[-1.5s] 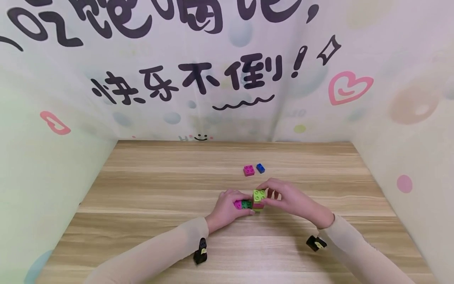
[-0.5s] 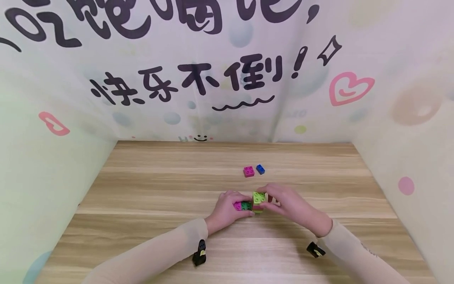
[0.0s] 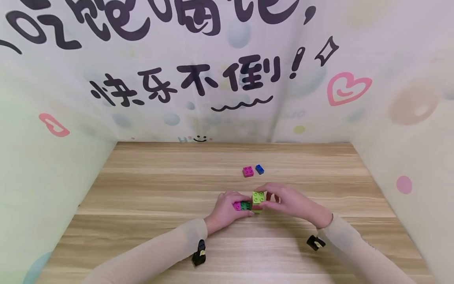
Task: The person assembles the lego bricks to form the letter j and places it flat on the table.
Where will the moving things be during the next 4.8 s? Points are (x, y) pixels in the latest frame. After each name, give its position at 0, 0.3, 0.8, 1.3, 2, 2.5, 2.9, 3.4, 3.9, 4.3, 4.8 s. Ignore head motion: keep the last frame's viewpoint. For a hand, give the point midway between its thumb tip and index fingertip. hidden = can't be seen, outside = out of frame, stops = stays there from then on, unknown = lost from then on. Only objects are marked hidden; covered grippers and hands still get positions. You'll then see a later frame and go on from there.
magenta square lego brick: (248, 171) (248, 171) (248, 171) (248, 171) (253, 180) (264, 187) (271, 190) (275, 189) (270, 187) (262, 191) (260, 193)
right hand: (257, 197) (260, 185) (256, 173) (250, 171) (254, 179) (264, 189) (273, 191) (277, 191) (272, 190) (265, 193) (262, 194)

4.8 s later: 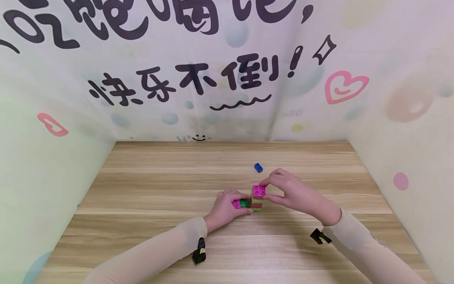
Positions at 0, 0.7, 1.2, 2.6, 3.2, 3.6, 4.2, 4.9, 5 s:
lime green square lego brick: (257, 200) (257, 200) (257, 200) (257, 200) (256, 203) (256, 204) (256, 207) (255, 193) (255, 191)
magenta square lego brick: (259, 191) (259, 192) (257, 192) (257, 194) (258, 195) (258, 196) (258, 199) (255, 184) (256, 181)
left hand: (251, 204) (251, 205) (252, 205) (251, 207) (251, 207) (248, 205) (239, 211) stops
right hand: (261, 193) (259, 193) (258, 194) (258, 195) (257, 196) (258, 197) (257, 201) (255, 183) (255, 180)

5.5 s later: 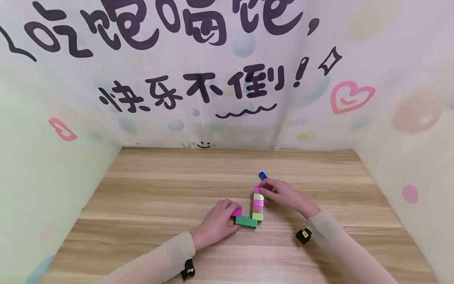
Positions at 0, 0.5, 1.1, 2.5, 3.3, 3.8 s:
left hand: (241, 218) (241, 224) (241, 225) (227, 218) (220, 218) (220, 216)
right hand: (258, 190) (253, 192) (254, 194) (264, 176) (257, 177) (255, 179)

